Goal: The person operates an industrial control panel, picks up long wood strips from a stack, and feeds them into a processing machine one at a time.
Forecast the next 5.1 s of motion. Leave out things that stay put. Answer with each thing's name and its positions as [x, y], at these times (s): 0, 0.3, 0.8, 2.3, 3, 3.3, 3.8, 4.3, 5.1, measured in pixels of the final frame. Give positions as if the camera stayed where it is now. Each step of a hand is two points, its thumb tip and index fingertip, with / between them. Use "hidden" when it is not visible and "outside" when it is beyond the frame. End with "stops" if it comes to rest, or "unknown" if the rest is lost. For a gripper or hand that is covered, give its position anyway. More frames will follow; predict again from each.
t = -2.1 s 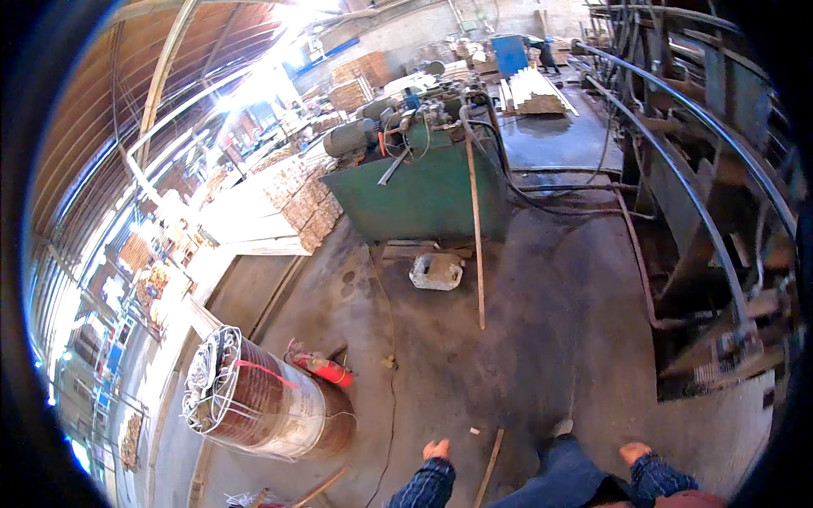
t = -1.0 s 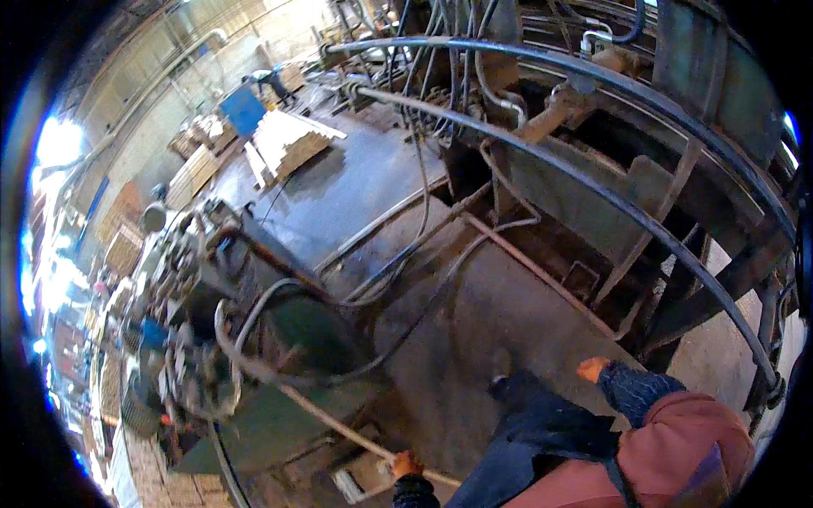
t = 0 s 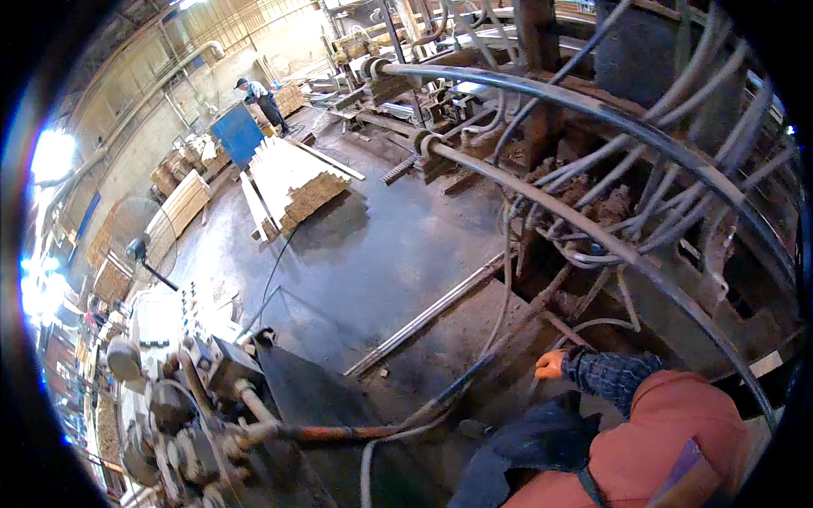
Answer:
left hand: [436, 489]/[440, 491] [386, 450]/[390, 454] [341, 347]/[344, 346] [298, 248]/[300, 251] [296, 225]/[301, 228] [300, 221]/[298, 220] [310, 228]/[310, 229] [287, 260]/[289, 260] [202, 325]/[190, 342]
right hand: [529, 375]/[529, 367] [490, 343]/[494, 340] [465, 294]/[469, 292] [384, 197]/[391, 203] [349, 191]/[357, 196] [352, 193]/[361, 200] [388, 202]/[394, 208] [389, 216]/[391, 216] [273, 241]/[275, 243]

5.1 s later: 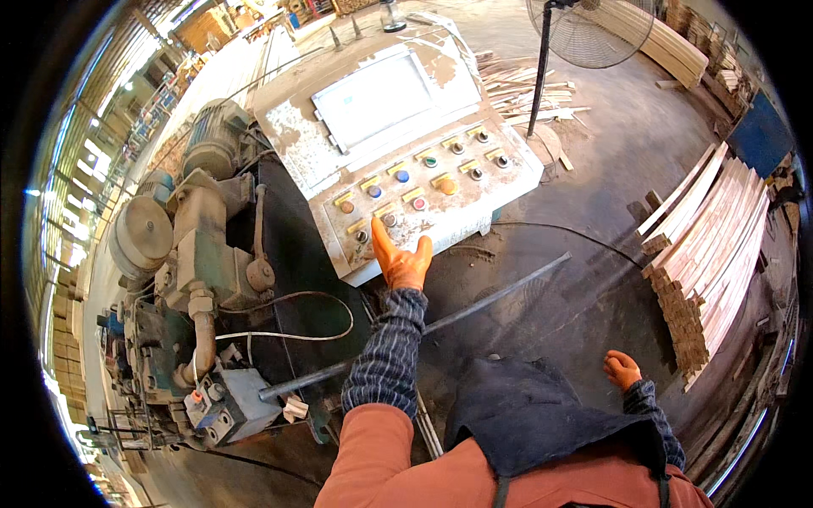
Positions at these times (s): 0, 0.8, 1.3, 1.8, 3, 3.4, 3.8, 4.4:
bundle of long pale wood strips: [690, 201] [690, 201] [690, 201] [690, 201] [690, 201] [690, 201] [690, 201] [675, 229]
left hand: [424, 241]/[377, 222] [423, 247]/[384, 219] [425, 245]/[388, 217] [414, 243]/[387, 219] [561, 258]/[549, 256] [602, 205]/[593, 204] [643, 219]/[629, 218] [665, 244]/[649, 240]
right hand: [610, 359]/[609, 353] [600, 377]/[597, 370] [597, 393]/[594, 389] [594, 383]/[590, 380] [670, 352]/[665, 353] [668, 284]/[662, 290] [671, 249]/[661, 257] [654, 254]/[645, 253]

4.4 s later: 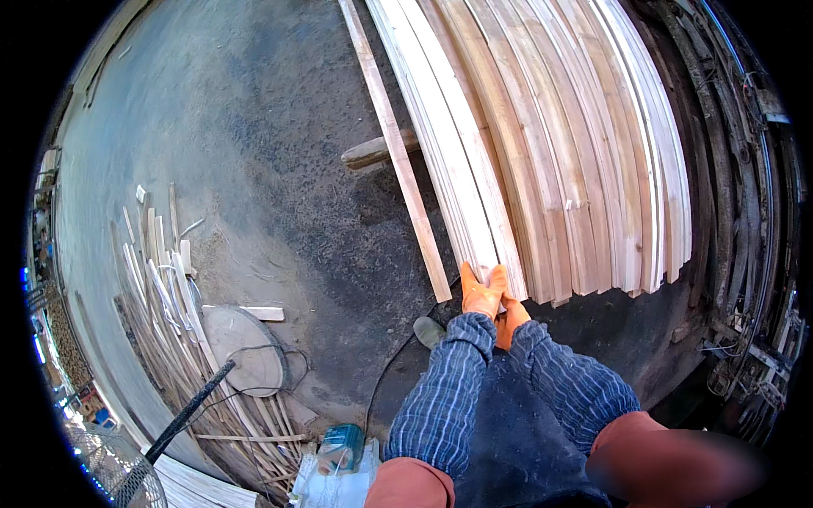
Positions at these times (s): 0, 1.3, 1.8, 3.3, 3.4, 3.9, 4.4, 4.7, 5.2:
left hand: [499, 268]/[462, 265] [274, 280]/[309, 274] unknown
right hand: [499, 289]/[483, 291] [207, 120]/[242, 123] unknown

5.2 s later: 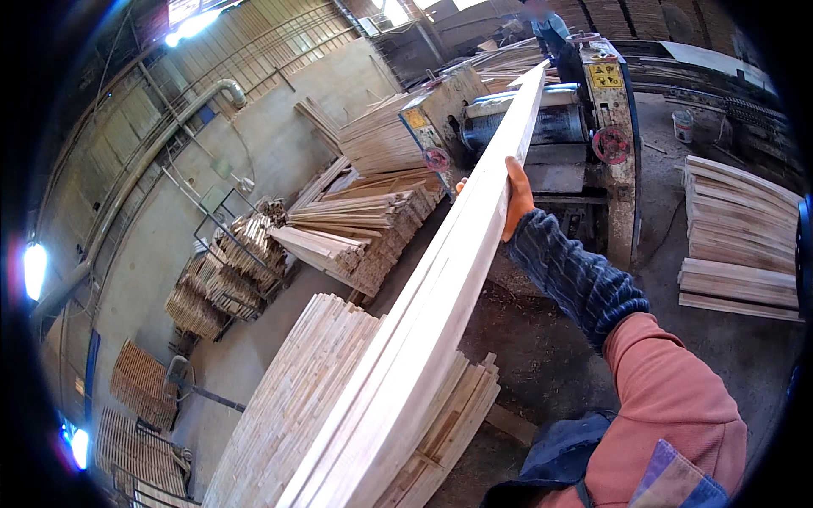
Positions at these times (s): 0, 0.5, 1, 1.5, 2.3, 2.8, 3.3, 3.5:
bundle of long pale wood strips: [438, 279] [384, 229] [441, 150] [490, 100] [481, 89] [457, 95] stops
bundle of long pale wood strips: hidden [498, 77] [498, 77] [498, 77] [472, 128] [440, 157] [358, 237] [345, 247]
left hand: outside/[276, 506] [264, 464]/[257, 426] [297, 375]/[291, 338] [419, 200]/[400, 181] [471, 190]/[426, 185] [490, 270]/[448, 239] [298, 380]/[272, 383] [222, 497]/[215, 487]
right hand: [515, 159]/[477, 171] [459, 177]/[418, 188] [487, 127]/[447, 134] [508, 109]/[474, 120] [486, 123]/[468, 120] [472, 156]/[437, 162] [349, 306]/[317, 307] [432, 217]/[384, 216]

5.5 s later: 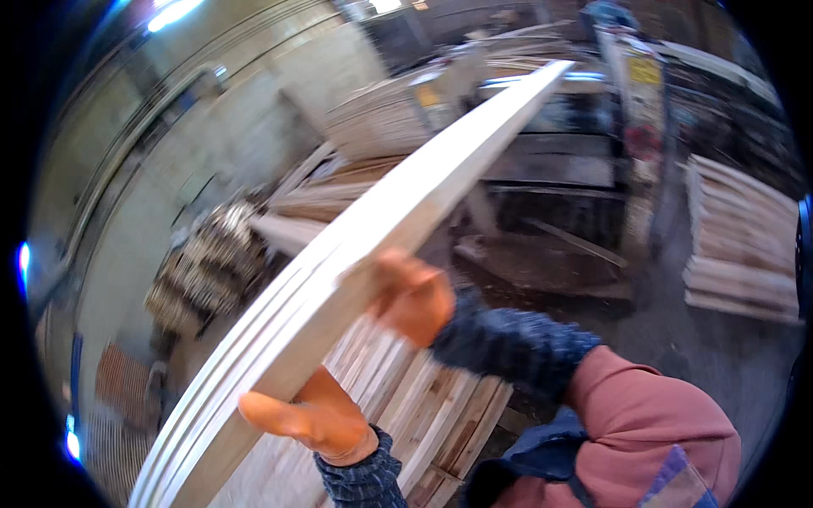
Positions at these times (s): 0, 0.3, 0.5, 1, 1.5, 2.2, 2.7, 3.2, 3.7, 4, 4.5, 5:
bundle of long pale wood strips: [368, 241] [305, 352] [311, 354] [434, 237] [535, 115] [570, 78] [563, 82] hidden hidden hidden hidden hidden
bundle of long pale wood strips: hidden hidden hidden hidden hidden hidden hidden [391, 446] [391, 446] [391, 446] [391, 463] [380, 492]
left hand: [241, 415]/[237, 338] [219, 472]/[194, 458] outside unknown
right hand: [395, 255]/[352, 251] [386, 268]/[395, 236] [410, 249]/[428, 216] [488, 195]/[469, 181] [535, 138]/[497, 142] [573, 89]/[543, 92] [582, 81]/[552, 83] [589, 196]/[582, 211] [507, 254]/[507, 269] [457, 313]/[468, 322] [464, 317]/[473, 324] [445, 382]/[449, 378]

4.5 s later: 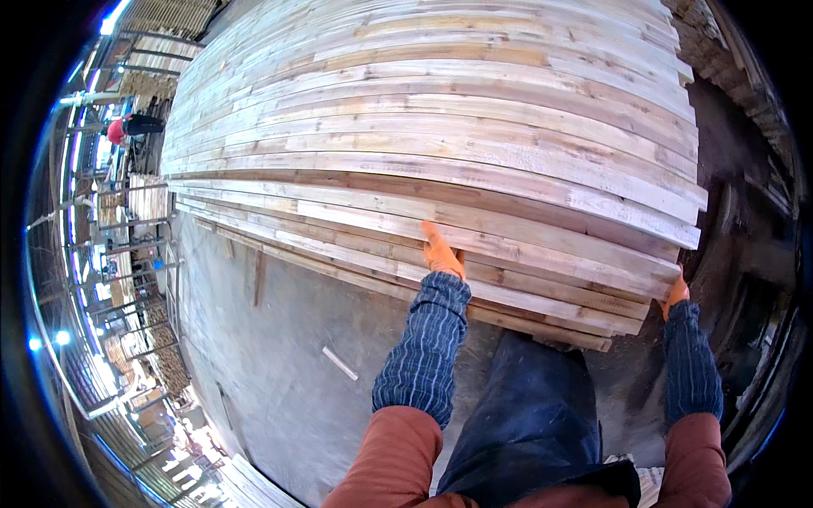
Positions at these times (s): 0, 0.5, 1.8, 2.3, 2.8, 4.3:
bundle of long pale wood strips: [438, 229] [382, 270] [702, 401] [723, 386] [744, 385] [715, 375]
left hand: [418, 224]/[431, 231] [455, 292]/[468, 281] [470, 368]/[475, 342] [626, 398]/[640, 379] [635, 410]/[650, 391] [549, 425]/[552, 390]
right hand: [677, 262]/[663, 266] [605, 312]/[606, 294] [694, 426]/[721, 391] [667, 406]/[691, 396] [720, 384]/[747, 369] [661, 415]/[688, 386]

